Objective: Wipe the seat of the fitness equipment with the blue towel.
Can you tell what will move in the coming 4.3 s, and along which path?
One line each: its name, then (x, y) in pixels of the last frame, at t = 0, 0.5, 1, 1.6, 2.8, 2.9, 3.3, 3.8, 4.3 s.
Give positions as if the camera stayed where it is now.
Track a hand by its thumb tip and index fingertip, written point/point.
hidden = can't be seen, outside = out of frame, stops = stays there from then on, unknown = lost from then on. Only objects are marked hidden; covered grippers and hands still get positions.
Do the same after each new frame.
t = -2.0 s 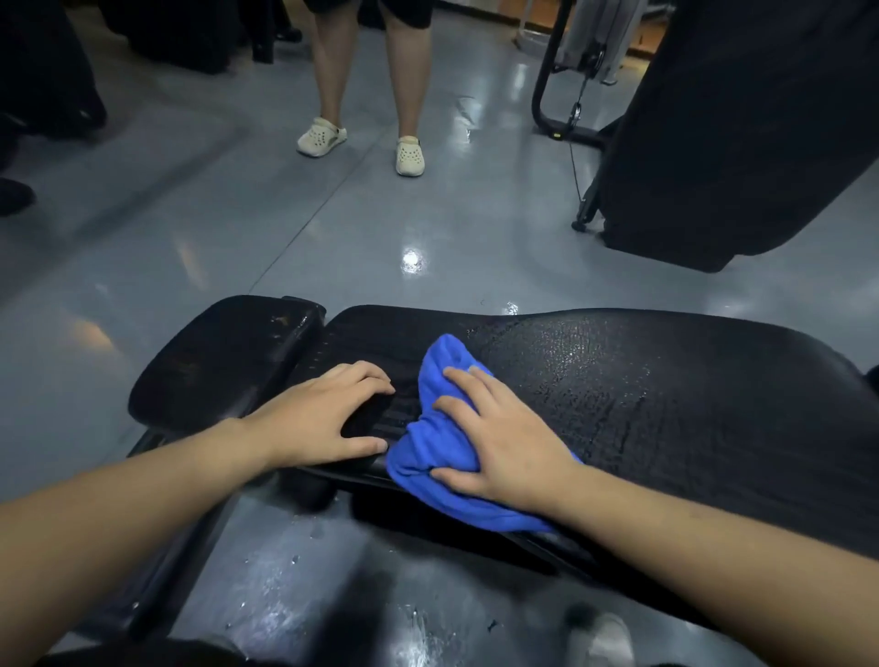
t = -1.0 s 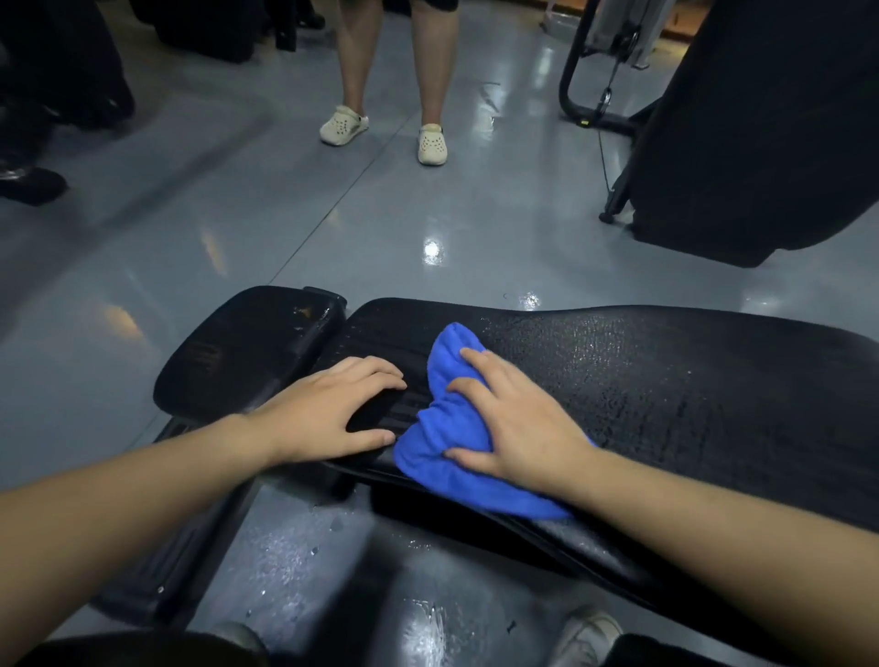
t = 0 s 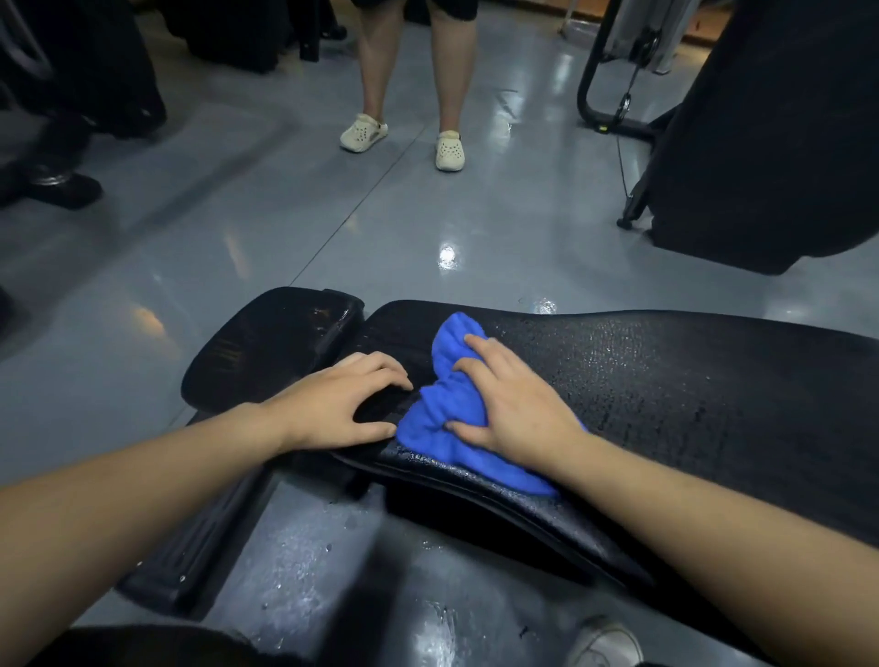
blue towel: (464, 410) (480, 361) (429, 388) (404, 415) (359, 413) (363, 378) (369, 354) (351, 369) (364, 342)
left hand: (395, 426)/(413, 385) (371, 432)/(390, 389) (360, 432)/(378, 388) (346, 431)/(356, 383) (289, 425)/(299, 355) (285, 423)/(297, 355) (285, 414)/(300, 354) (280, 420)/(296, 356) (280, 420)/(297, 357)
right hand: (451, 426)/(469, 382) (457, 378)/(485, 344) (416, 397)/(438, 357) (386, 447)/(404, 389) (347, 431)/(352, 375) (350, 389)/(365, 345) (349, 374)/(375, 340) (335, 374)/(356, 345) (329, 351)/(365, 324)

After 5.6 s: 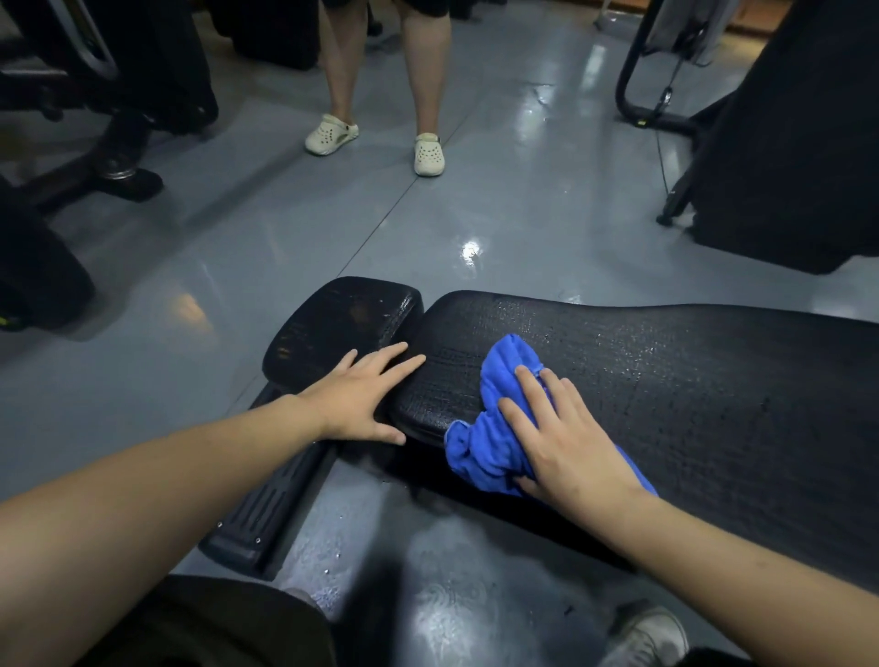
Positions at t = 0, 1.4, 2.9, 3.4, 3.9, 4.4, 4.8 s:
blue towel: (515, 419) (664, 487) (784, 544) outside outside outside outside
left hand: (404, 438)/(420, 352) (562, 493)/(597, 397) (694, 571)/(736, 458) (716, 592)/(775, 471) (868, 651)/outside (873, 658)/outside (867, 656)/outside
right hand: (531, 497)/(520, 408) (662, 580)/(652, 465) (781, 635)/(772, 510) outside outside outside outside

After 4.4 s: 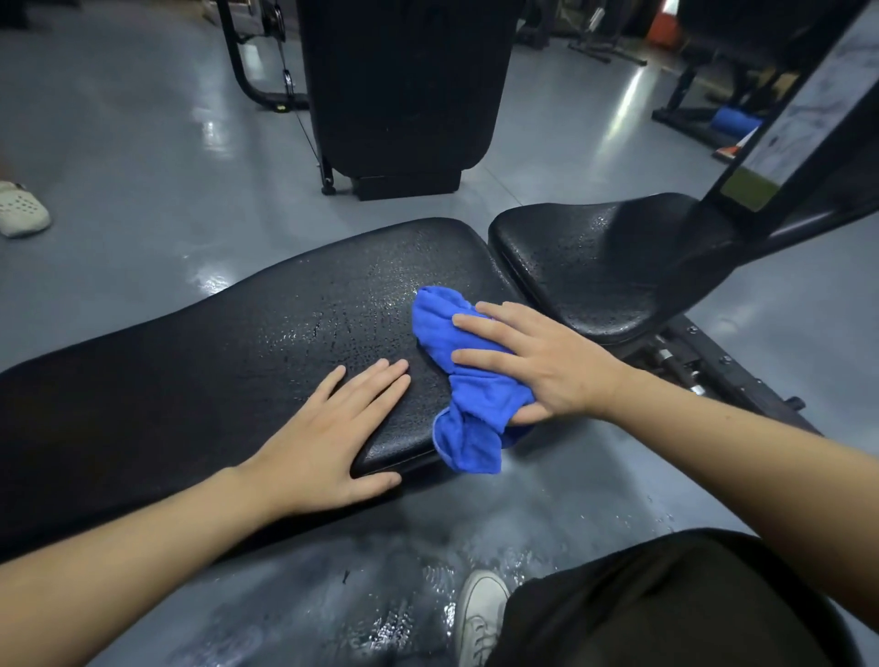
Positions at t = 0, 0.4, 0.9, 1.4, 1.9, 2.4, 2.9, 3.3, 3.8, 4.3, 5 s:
blue towel: (474, 378) (482, 377) (479, 368) (474, 339) (451, 288) (415, 244) (389, 233) (342, 241) (235, 292) (289, 268) (165, 324)
left hand: (401, 476)/(406, 374) (398, 478)/(404, 376) (398, 478)/(403, 376) (382, 446)/(394, 367) (366, 421)/(382, 361) (320, 382)/(331, 328) (274, 377)/(286, 326) (246, 382)/(258, 331) (249, 384)/(259, 334) (243, 384)/(255, 333) (217, 395)/(232, 345)
right hand: (484, 407)/(459, 346) (529, 391)/(553, 398) (452, 344)/(541, 349) (447, 316)/(518, 307) (423, 272)/(484, 262) (398, 237)/(440, 228) (368, 224)/(403, 228) (326, 238)/(369, 243) (211, 294)/(252, 282) (275, 268)/(306, 256) (144, 329)/(195, 313)

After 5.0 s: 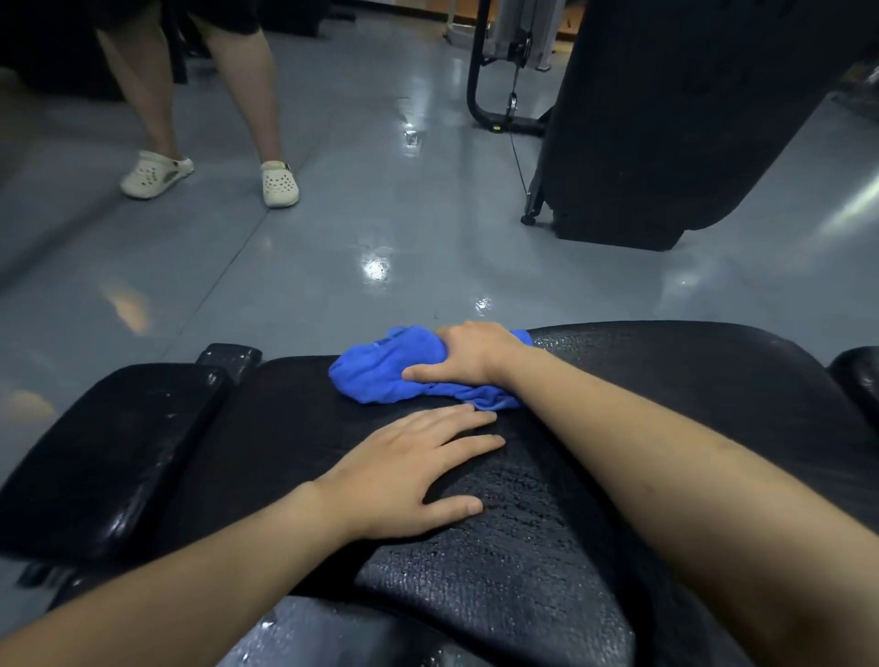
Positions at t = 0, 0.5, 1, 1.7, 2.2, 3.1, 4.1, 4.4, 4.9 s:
blue towel: (419, 367) (471, 355) (355, 375) (361, 376) (268, 384) (177, 458) (195, 475) (210, 474) (170, 486)
left hand: (482, 497)/(500, 433) (453, 520)/(476, 450) (403, 531)/(432, 463) (372, 541)/(406, 474) (277, 541)/(313, 471) (266, 538)/(301, 483) (165, 501)/(180, 412) (208, 530)/(227, 407) (192, 508)/(196, 439)
right hand: (405, 371)/(447, 363) (456, 355)/(491, 342) (335, 381)/(378, 362) (349, 381)/(387, 361) (254, 387)/(296, 365) (164, 486)/(206, 445) (184, 523)/(213, 418) (228, 534)/(260, 409) (202, 497)/(225, 433)

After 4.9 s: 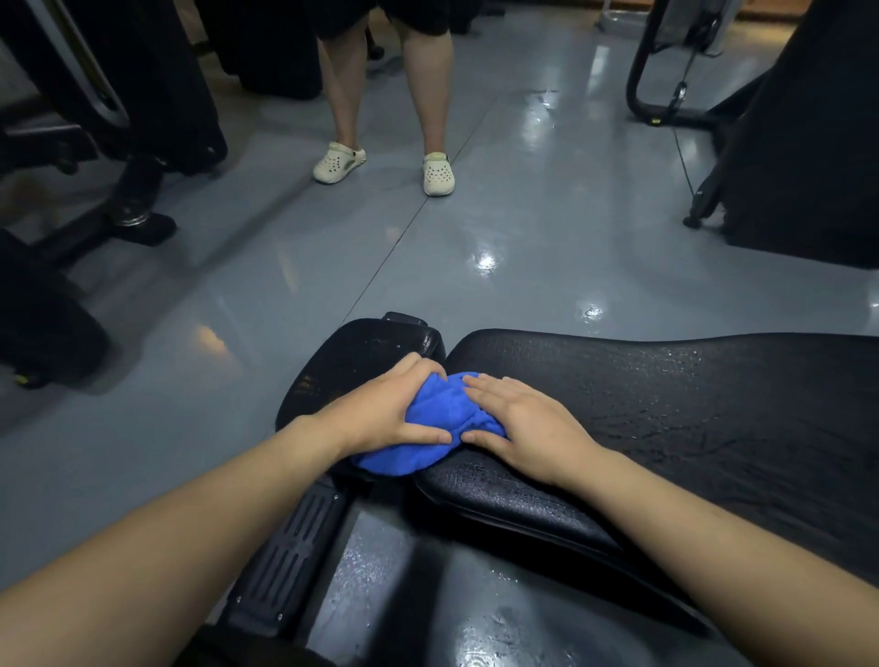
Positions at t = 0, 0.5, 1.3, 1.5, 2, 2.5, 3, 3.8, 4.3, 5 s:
blue towel: (429, 419) (323, 408) (370, 413) (357, 422) (366, 413) (397, 365) (397, 367) (380, 395) (380, 382) (373, 357)
left hand: (452, 440)/(447, 385) (344, 418)/(338, 370) (366, 435)/(378, 393) (367, 453)/(390, 398) (405, 403)/(420, 372) (430, 351)/(437, 318) (417, 375)/(431, 334) (410, 397)/(412, 352) (410, 384)/(412, 345) (394, 342)/(394, 318)
right hand: (458, 433)/(461, 385) (357, 415)/(360, 363) (438, 411)/(446, 361) (443, 411)/(446, 361) stops

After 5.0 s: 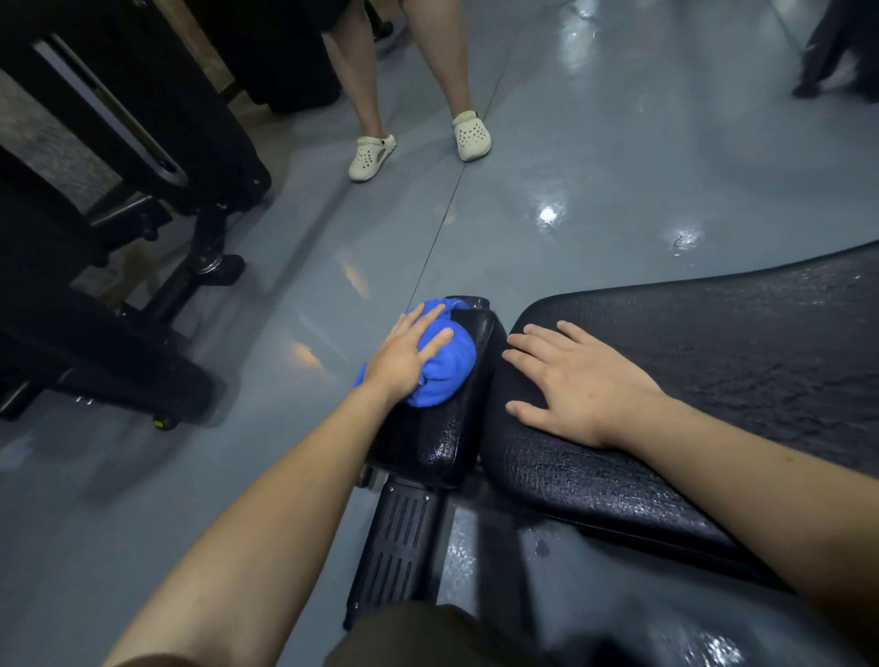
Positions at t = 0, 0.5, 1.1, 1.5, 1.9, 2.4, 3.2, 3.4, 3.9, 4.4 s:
blue towel: (429, 355) (408, 410) (396, 395) (398, 424) (399, 395) (409, 438) (416, 432) (395, 427) (377, 439) (371, 424)
left hand: (446, 334)/(443, 308) (417, 403)/(416, 368) (409, 391)/(400, 355) (414, 425)/(409, 375) (410, 414)/(415, 358) (453, 500)/(431, 414) (424, 505)/(428, 422) (399, 496)/(406, 413) (389, 483)/(372, 407) (387, 401)/(375, 384)

